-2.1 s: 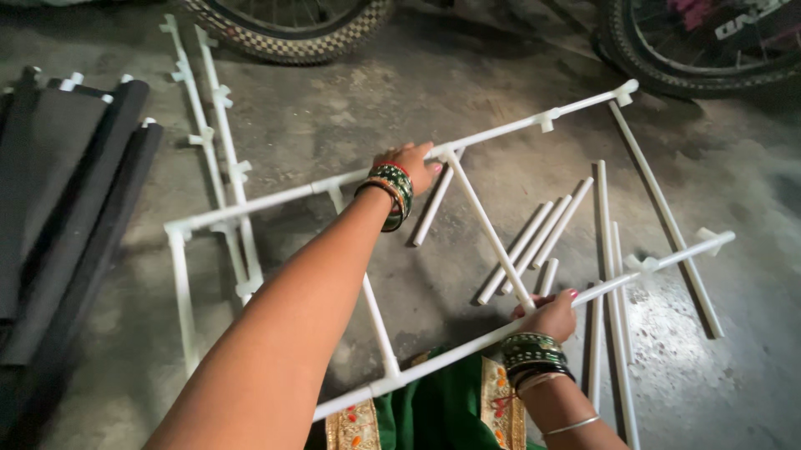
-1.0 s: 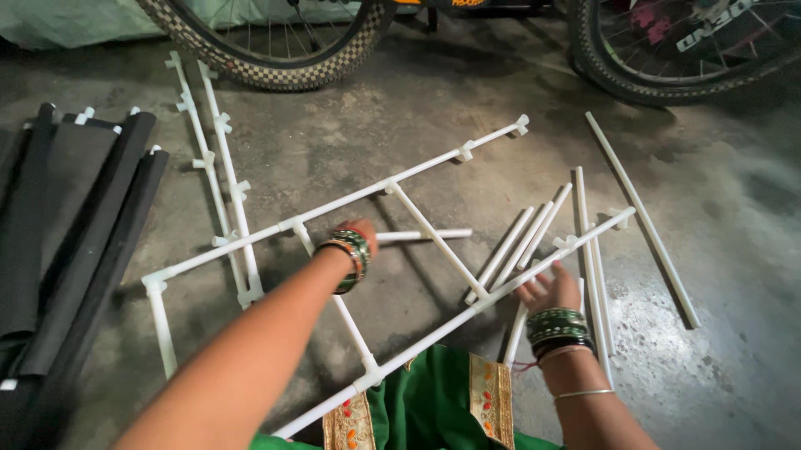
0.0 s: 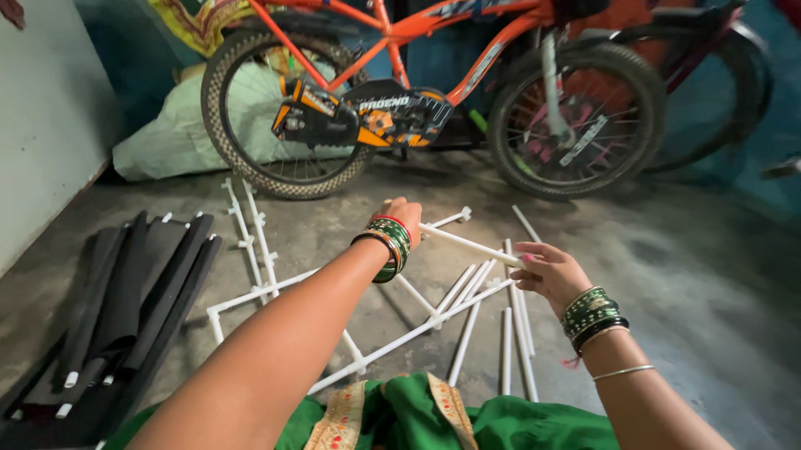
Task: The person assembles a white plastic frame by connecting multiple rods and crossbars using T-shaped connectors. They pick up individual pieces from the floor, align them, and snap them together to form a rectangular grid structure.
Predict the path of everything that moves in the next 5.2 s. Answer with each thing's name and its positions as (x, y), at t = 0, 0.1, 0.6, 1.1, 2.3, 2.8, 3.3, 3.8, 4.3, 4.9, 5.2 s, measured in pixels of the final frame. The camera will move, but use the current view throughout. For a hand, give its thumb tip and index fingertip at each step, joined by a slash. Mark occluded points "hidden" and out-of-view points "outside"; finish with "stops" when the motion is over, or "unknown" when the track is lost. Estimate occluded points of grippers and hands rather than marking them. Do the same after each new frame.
white plastic ladder-shaped frame: (413, 291) (413, 291) (413, 291) (413, 291) (413, 291) (404, 273) (406, 278) stops
short white plastic rod: (463, 243) (482, 235) (547, 219) (503, 226) (472, 265) (480, 279) (487, 287) (469, 285) (450, 255) (455, 248) (458, 246)
left hand: (414, 232)/(414, 222) (429, 216)/(428, 203) (551, 200)/(541, 212) (535, 236)/(529, 242) (466, 286)/(455, 278) (479, 301)/(469, 297) (475, 304)/(470, 296) (464, 293)/(464, 292) (452, 243)/(454, 249) (459, 239)/(462, 245) (463, 238)/(466, 244)
right hand: (527, 254)/(516, 248) (554, 254)/(542, 246) (637, 274)/(622, 256) (575, 276)/(563, 261) (515, 284)/(501, 284) (495, 287)/(494, 284) (493, 290)/(492, 288) (494, 297)/(490, 298) stops

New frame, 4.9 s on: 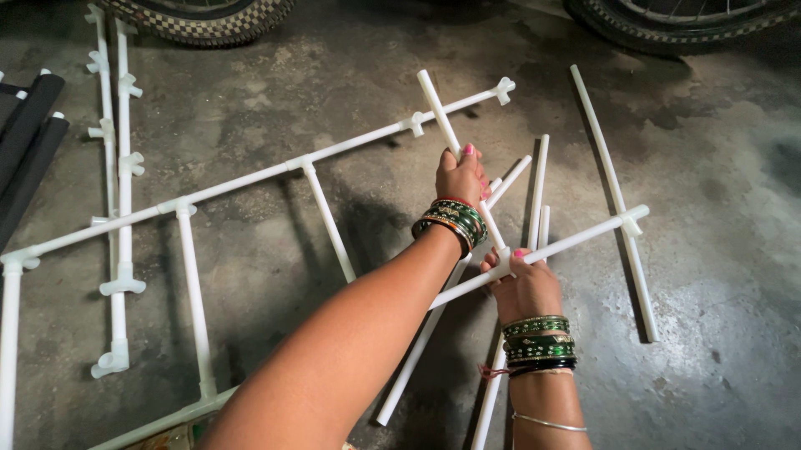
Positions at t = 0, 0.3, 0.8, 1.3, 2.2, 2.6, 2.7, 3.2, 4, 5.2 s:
white plastic ladder-shaped frame: (337, 241) (338, 242) (338, 245) (336, 246) (338, 251) (343, 246) (339, 249) (339, 257) (355, 293) (352, 309)
short white plastic rod: (462, 160) (468, 155) (483, 139) (455, 164) (471, 167) (472, 170) (471, 170) (469, 179) (497, 223) (490, 246)
left hand: (470, 144)/(475, 155) (478, 141)/(482, 152) (496, 140)/(495, 145) (463, 149)/(469, 160) (482, 154)/(482, 166) (487, 161)/(486, 172) (486, 162)/(486, 173) (477, 168)/(478, 177) (436, 164)/(423, 149) (464, 174)/(441, 171)
right hand: (515, 256)/(516, 250) (516, 255)/(515, 249) (514, 257)/(514, 251) (512, 256)/(512, 251) (512, 257)/(517, 252) (512, 257)/(517, 252) (511, 257)/(515, 252) (521, 260)/(524, 254) (503, 248)/(527, 223) (487, 255)/(492, 226)

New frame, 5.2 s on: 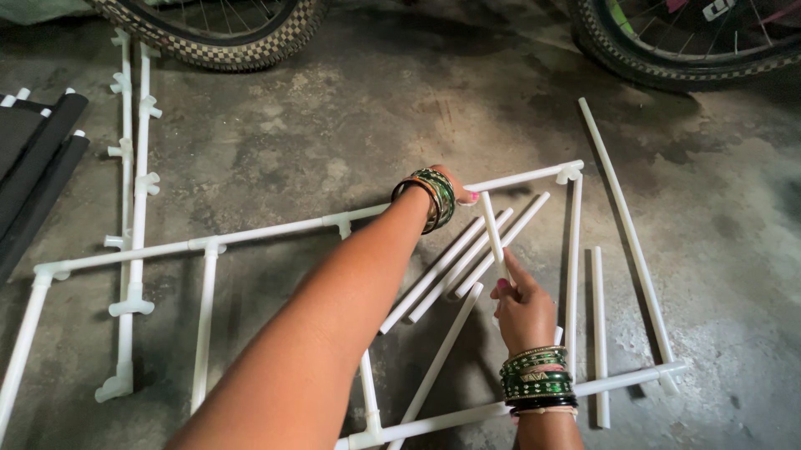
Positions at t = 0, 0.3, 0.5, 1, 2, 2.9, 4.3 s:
white plastic ladder-shaped frame: (362, 331) (361, 330) (361, 331) (357, 323) (342, 285) (331, 294) (355, 279)
short white plastic rod: (503, 273) (503, 277) (501, 276) (501, 275) (483, 233) (475, 237) (479, 228)
left hand: (476, 199)/(453, 194) (474, 195)/(473, 193) (480, 194)/(476, 194) (484, 189)/(475, 185) (454, 138)/(446, 139) (444, 141)/(435, 143) (447, 254)/(436, 242)
right hand: (500, 282)/(505, 252) (500, 286)/(504, 258) (499, 286)/(502, 258) (499, 282)/(503, 253) (579, 285)/(560, 286) (585, 276)/(558, 285) (553, 285)/(540, 280)

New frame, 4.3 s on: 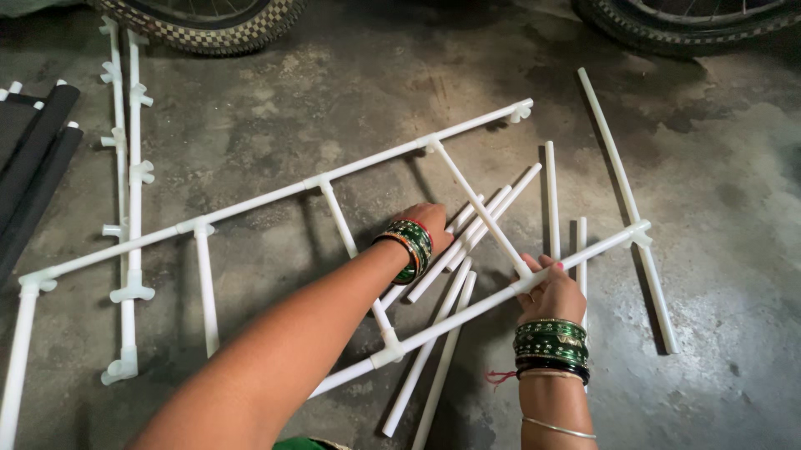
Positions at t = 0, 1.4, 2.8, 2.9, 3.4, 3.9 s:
white plastic ladder-shaped frame: (358, 266) (314, 276) (295, 303) (294, 303) (293, 306) (286, 303)
short white plastic rod: (481, 210) (442, 221) (437, 258) (435, 259) (432, 266) (428, 251)
short white plastic rod: (432, 252) (450, 221) (374, 155) (372, 155) (375, 162) (497, 204)
left hand: (449, 238)/(437, 226) (459, 229)/(477, 225) (415, 157)/(409, 155) (415, 158)/(410, 155) (416, 164)/(411, 161) (528, 227)/(543, 227)
right hand: (556, 265)/(543, 260) (579, 266)/(560, 262) (615, 280)/(599, 263) (608, 274)/(586, 261) (624, 278)/(581, 281) (631, 275)/(580, 272)

